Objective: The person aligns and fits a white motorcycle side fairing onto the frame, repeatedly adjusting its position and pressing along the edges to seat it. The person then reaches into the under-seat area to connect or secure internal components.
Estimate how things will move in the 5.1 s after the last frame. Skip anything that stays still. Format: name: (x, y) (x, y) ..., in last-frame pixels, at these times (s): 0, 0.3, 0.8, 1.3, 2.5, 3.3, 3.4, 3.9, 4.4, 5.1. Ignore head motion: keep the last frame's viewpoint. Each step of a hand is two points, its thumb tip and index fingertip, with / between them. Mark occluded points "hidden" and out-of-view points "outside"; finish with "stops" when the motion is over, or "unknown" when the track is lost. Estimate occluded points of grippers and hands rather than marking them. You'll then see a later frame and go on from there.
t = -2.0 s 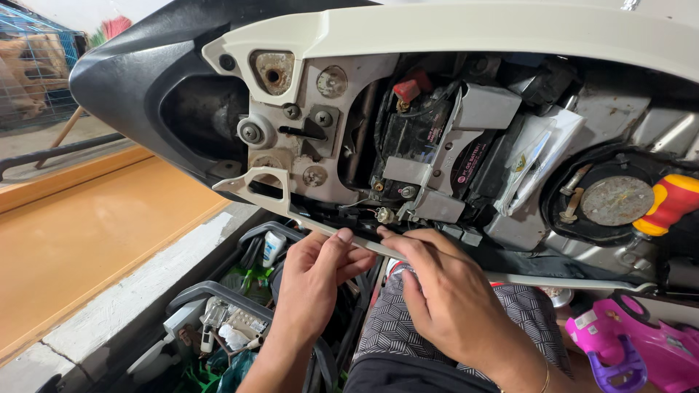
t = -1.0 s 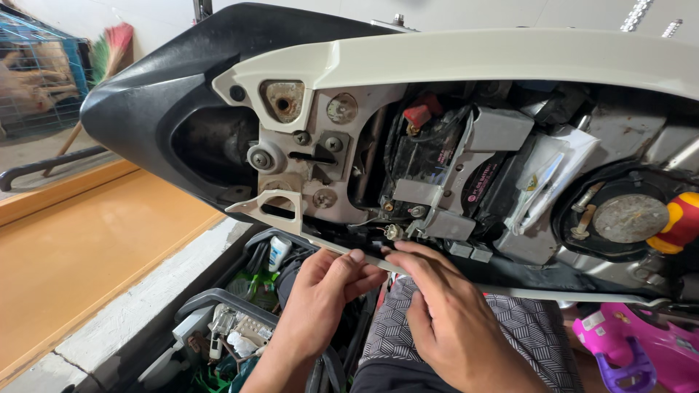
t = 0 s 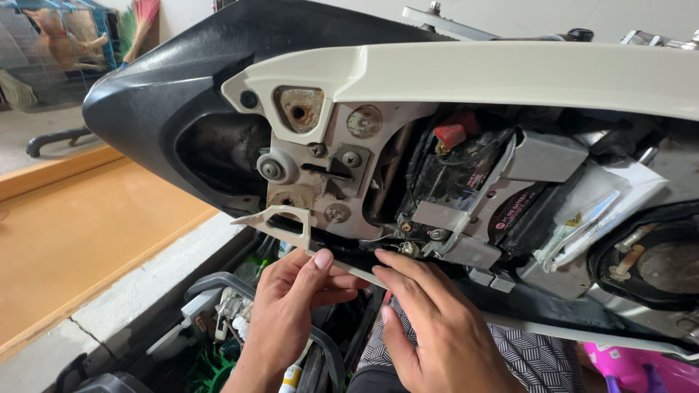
white motorcycle side fairing: (497, 318) (500, 320) (531, 324) (520, 344) (535, 372) (453, 381) outside outside outside outside
left hand: (320, 254)/(344, 270) (318, 254)/(344, 273) (332, 269)/(369, 264) (492, 347)/(489, 325) (424, 316)/(435, 308) (339, 307)/(295, 282) (324, 332)/(246, 284) (297, 300)/(266, 264) (276, 307)/(257, 268) (272, 319)/(242, 265)
right hand: (388, 311)/(381, 268) (384, 318)/(366, 264) (430, 332)/(410, 268) (578, 372)/(589, 344) outside outside (391, 376)/(376, 368) (344, 298)/(339, 190) (309, 310)/(326, 189) (283, 328)/(271, 269)

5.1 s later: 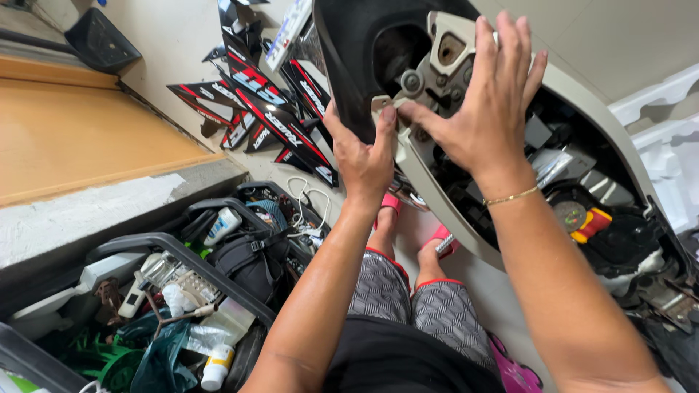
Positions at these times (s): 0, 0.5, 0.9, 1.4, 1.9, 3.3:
white motorcycle side fairing: (450, 218) (435, 212) (438, 209) (456, 209) (438, 220) (497, 277)
left hand: (390, 112)/(342, 95) (344, 43)/(308, 10) (361, 64)/(310, 21) (375, 124)/(324, 89) (490, 258)/(486, 251) (551, 325)/(534, 291)
right hand: (408, 110)/(486, 26) (443, 207)/(447, 206) (446, 204)/(449, 205) (463, 228)/(480, 223) (505, 280)/(493, 271) (609, 379)/(621, 371)

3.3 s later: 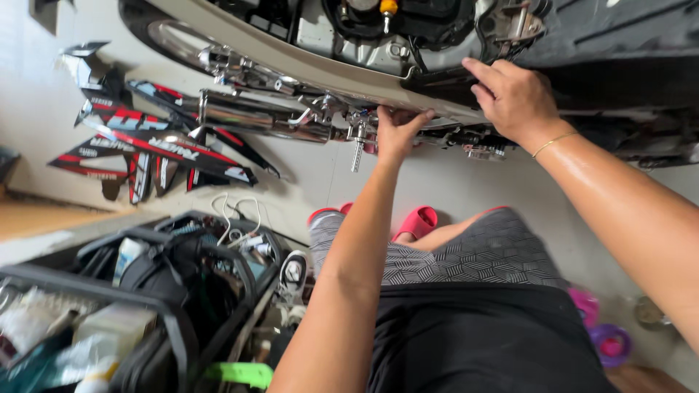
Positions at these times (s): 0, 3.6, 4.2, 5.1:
left hand: (428, 111)/(400, 97) (414, 126)/(399, 110) (412, 124)/(399, 110) (395, 119)/(395, 116)

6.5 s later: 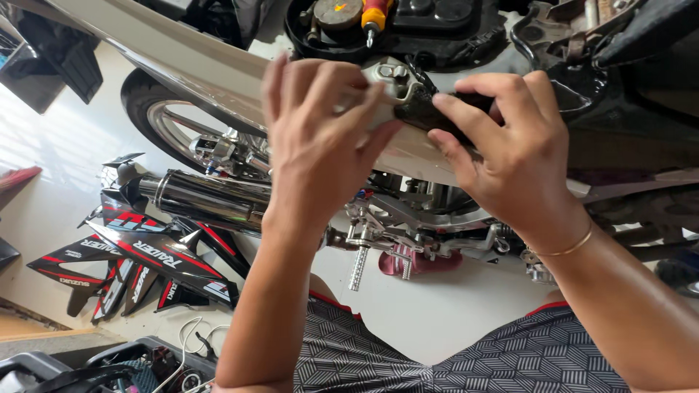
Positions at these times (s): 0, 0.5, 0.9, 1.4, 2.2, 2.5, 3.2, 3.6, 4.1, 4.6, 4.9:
white motorcycle side fairing: (229, 79) (227, 79) (227, 84) (258, 88) (286, 79) (284, 82) (271, 79) (253, 83) (253, 93) (250, 82) (250, 82)
left hand: (403, 125)/(386, 88) (409, 117)/(400, 96) (408, 105)/(391, 87) (418, 146)/(451, 99) (433, 142)/(459, 122) (454, 153)/(469, 120) (436, 139)/(471, 112) (441, 136)/(475, 112) (434, 136)/(462, 114) (382, 155)/(368, 99) (349, 135)/(299, 61)
right hand: (431, 128)/(434, 97) (417, 128)/(415, 89) (466, 182)/(548, 136) (463, 185)/(524, 124) (462, 167)/(516, 103) (463, 162)/(516, 110) (474, 159)/(513, 105) (481, 166)/(508, 108) (451, 209)/(500, 152) (461, 177)/(491, 101) (405, 129)/(421, 54)

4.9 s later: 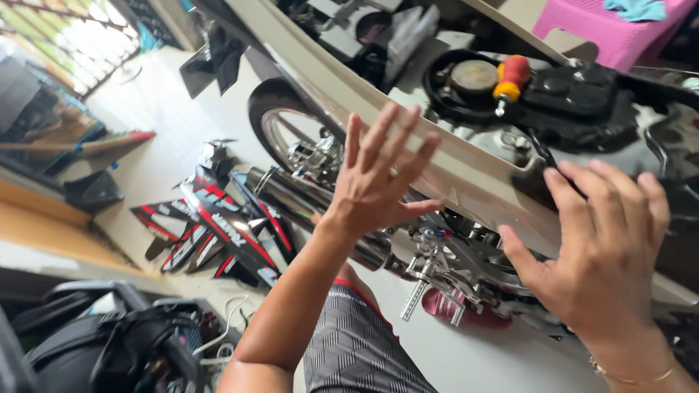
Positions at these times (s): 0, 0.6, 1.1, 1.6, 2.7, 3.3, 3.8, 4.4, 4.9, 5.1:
white motorcycle side fairing: (366, 109) (406, 29) outside outside outside outside outside outside outside outside
left hand: (445, 205)/(437, 135) outside outside outside unknown
right hand: (504, 226)/(550, 173) outside outside outside outside outside unknown

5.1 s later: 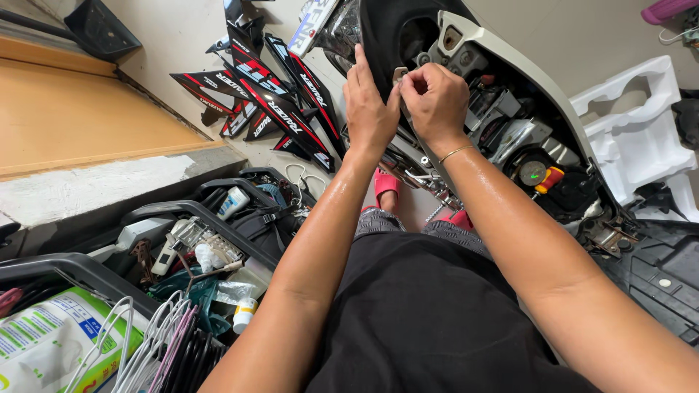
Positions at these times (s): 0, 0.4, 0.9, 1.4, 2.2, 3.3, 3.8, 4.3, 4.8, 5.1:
white motorcycle side fairing: (434, 166) (432, 170) (434, 163) (441, 168) (458, 185) (507, 221) (525, 277) (461, 261) (469, 271) (469, 272)
left hand: (398, 85)/(355, 44) (402, 88)/(354, 44) (402, 93)/(355, 46) (403, 96)/(351, 51) (416, 138)/(378, 113) (482, 196)/(465, 194) (506, 260)/(520, 252) (498, 242)/(523, 236) (492, 250)/(520, 244) (494, 250)/(513, 245)
right hand: (406, 76)/(411, 82) (401, 76)/(409, 82) (404, 72)/(410, 76) (405, 78)/(404, 70) (496, 131)/(493, 129) (534, 324)/(532, 315) (486, 263)/(484, 253) (483, 215)/(490, 210) (487, 229)/(489, 219) (486, 233)/(485, 220)

